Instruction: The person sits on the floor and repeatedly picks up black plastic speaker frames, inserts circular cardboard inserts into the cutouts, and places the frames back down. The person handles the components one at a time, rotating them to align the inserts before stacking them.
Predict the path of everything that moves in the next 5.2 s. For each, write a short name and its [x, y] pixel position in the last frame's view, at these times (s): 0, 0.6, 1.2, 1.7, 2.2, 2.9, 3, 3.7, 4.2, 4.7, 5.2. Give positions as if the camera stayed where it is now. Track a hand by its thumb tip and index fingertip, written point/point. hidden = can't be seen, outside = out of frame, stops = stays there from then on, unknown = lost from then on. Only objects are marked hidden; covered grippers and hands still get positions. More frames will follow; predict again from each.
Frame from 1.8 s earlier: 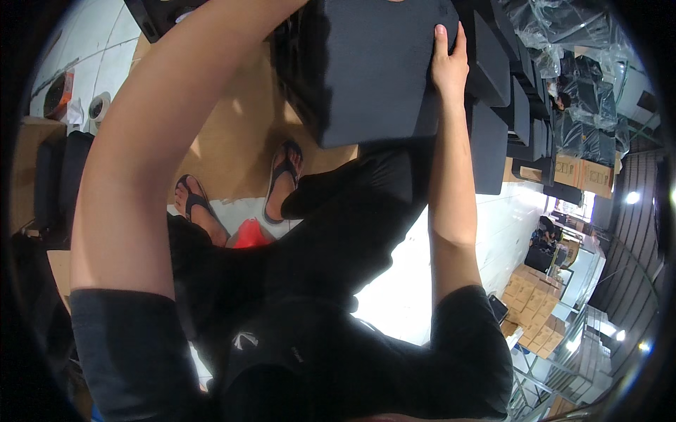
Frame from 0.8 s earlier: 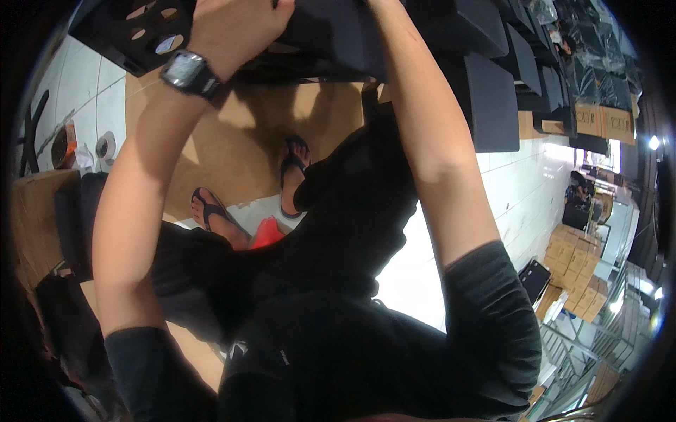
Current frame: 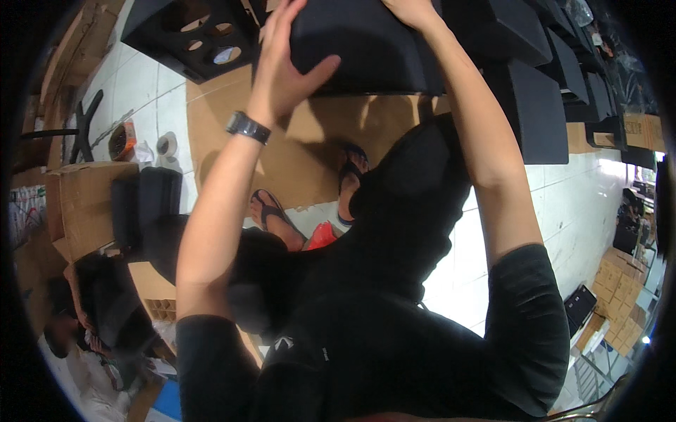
black speaker cabinet with round cutouts: [354, 47] [364, 45] [367, 52] [351, 68] [281, 79] [254, 64] [250, 62] [258, 85] [254, 95] [245, 95] [233, 95]
left hand: [338, 59]/outside [337, 113]/[318, 45] [335, 63]/[296, 10] [288, 60]/[254, 39] [202, 94]/[194, 82] [161, 52]/[170, 53] [157, 55]/[171, 55] [209, 50]/[180, 29] [173, 67]/[166, 47] [240, 169]/[216, 149] [233, 157]/[218, 146]
right hand: outside outside [413, 6]/outside [349, 6]/outside [232, 47]/[228, 24] [251, 21]/outside [278, 15]/outside [300, 67]/[299, 23] [292, 105]/[307, 31] [281, 94]/[265, 48] [277, 88]/[250, 44]

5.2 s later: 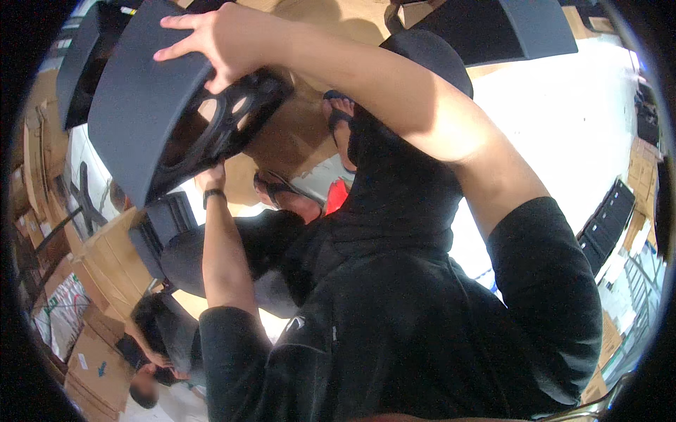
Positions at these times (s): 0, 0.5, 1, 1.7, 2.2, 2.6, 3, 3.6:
black speaker cabinet with round cutouts: [185, 105] [194, 118] [185, 124] [184, 129] [181, 130] [182, 135] [182, 133] [180, 123]
left hand: [221, 154]/[204, 150] [208, 205]/[199, 197] [199, 191]/[190, 200] [245, 113]/[232, 132] [249, 119]/[235, 130] [262, 121]/[237, 131] [256, 147]/[215, 144] [247, 137]/[197, 122]
right hand: [207, 84]/[154, 65] [207, 70]/[170, 48] [161, 66]/[146, 36] [150, 70]/[137, 38] [155, 63]/[141, 32] [157, 64]/[145, 31] [164, 56]/[149, 27] [163, 52]/[153, 19]

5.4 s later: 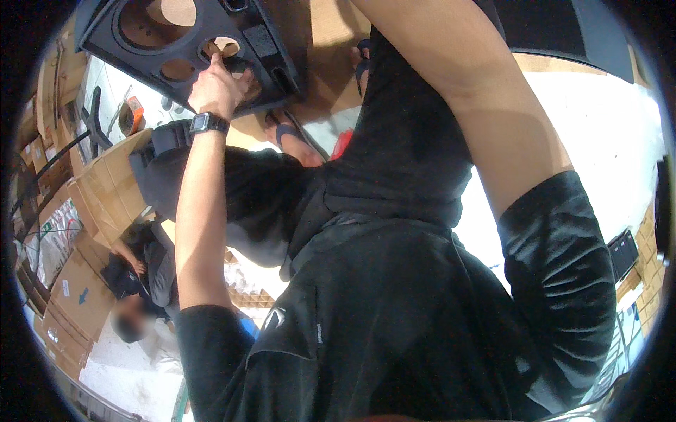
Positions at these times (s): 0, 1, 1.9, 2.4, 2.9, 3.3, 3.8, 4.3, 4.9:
left hand: [248, 71]/[216, 51] [243, 66]/[211, 45] [245, 68]/[211, 49] [219, 71]/[195, 76] [220, 50]/[202, 61] [235, 54]/[201, 68] [229, 57]/[194, 71] [224, 53]/[187, 68] [217, 47]/[188, 62]

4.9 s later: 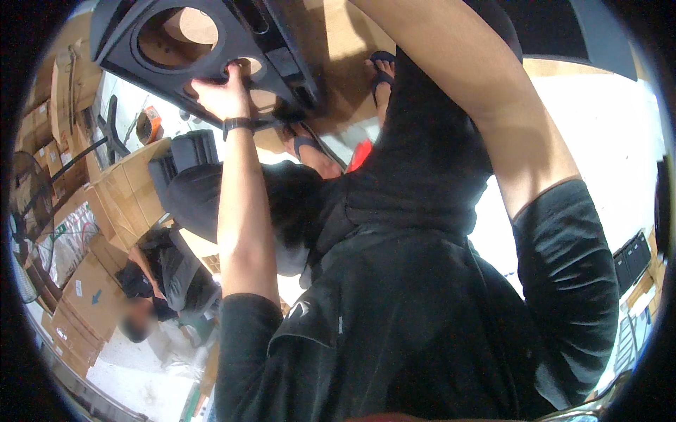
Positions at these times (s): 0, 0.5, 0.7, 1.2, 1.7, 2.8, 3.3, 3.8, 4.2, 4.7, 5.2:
black speaker cabinet with round cutouts: [211, 55] [219, 43] [222, 41] [271, 30] [285, 31] [225, 33] [225, 32] [220, 33] [256, 28] [332, 13] [326, 14]
left hand: [235, 60]/[207, 74] [248, 66]/[208, 68] [260, 60]/[217, 64] [309, 74]/[256, 58] [314, 72]/[272, 62] [231, 100]/[226, 88] outside [116, 13]/[122, 8] outside unknown

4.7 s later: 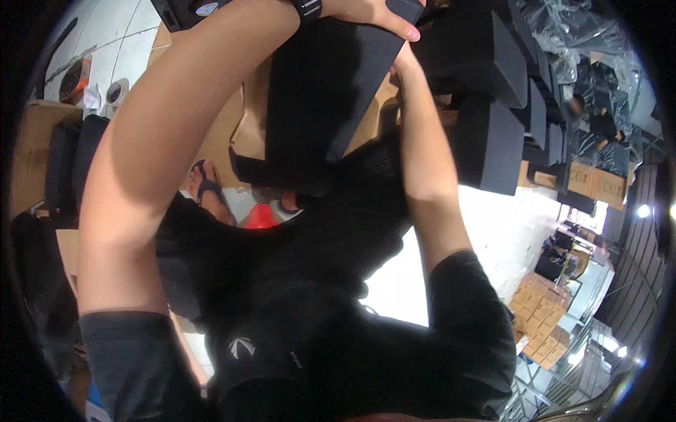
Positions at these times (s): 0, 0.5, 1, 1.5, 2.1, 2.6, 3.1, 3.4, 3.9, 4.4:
black speaker cabinet with round cutouts: [322, 95] [320, 94] [263, 75] [242, 70] [222, 76] [217, 79] [220, 86] [237, 70] [275, 67] [265, 61]
left hand: [412, 35]/outside [416, 17]/outside [145, 23]/outside [139, 9]/outside [98, 16]/[112, 12] [127, 43]/[137, 45] [130, 44]/[142, 46] unknown
right hand: [381, 20]/[371, 14] [355, 42]/[353, 32] outside outside outside/[326, 0] outside/[341, 0] outside outside [389, 2]/[380, 12] outside/[372, 3]

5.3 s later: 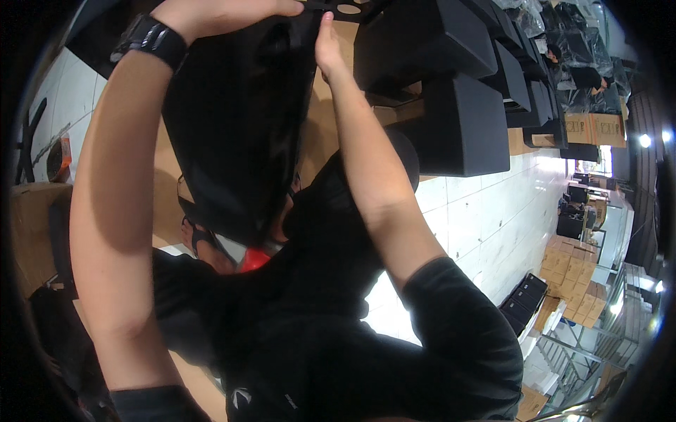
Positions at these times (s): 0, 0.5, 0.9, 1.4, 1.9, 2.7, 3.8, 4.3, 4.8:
black speaker cabinet with round cutouts: [243, 116] [214, 108] [187, 108] [177, 117] [191, 120] [194, 122] [196, 130] [199, 141] [221, 135]
left hand: [294, 10]/[269, 7] [196, 3]/[193, 3] [116, 13]/[124, 20] [64, 72]/[81, 64] [103, 33]/[118, 28] [201, 70]/[213, 71] [125, 65]/[131, 51] unknown
right hand: [325, 13]/[321, 22] [239, 54]/[285, 24] [212, 66]/[269, 40] [223, 98]/[227, 77] [260, 22]/[250, 19] [256, 31]/[251, 28] [261, 29]/[257, 41] [299, 3]/[281, 5] [334, 3]/[312, 6]

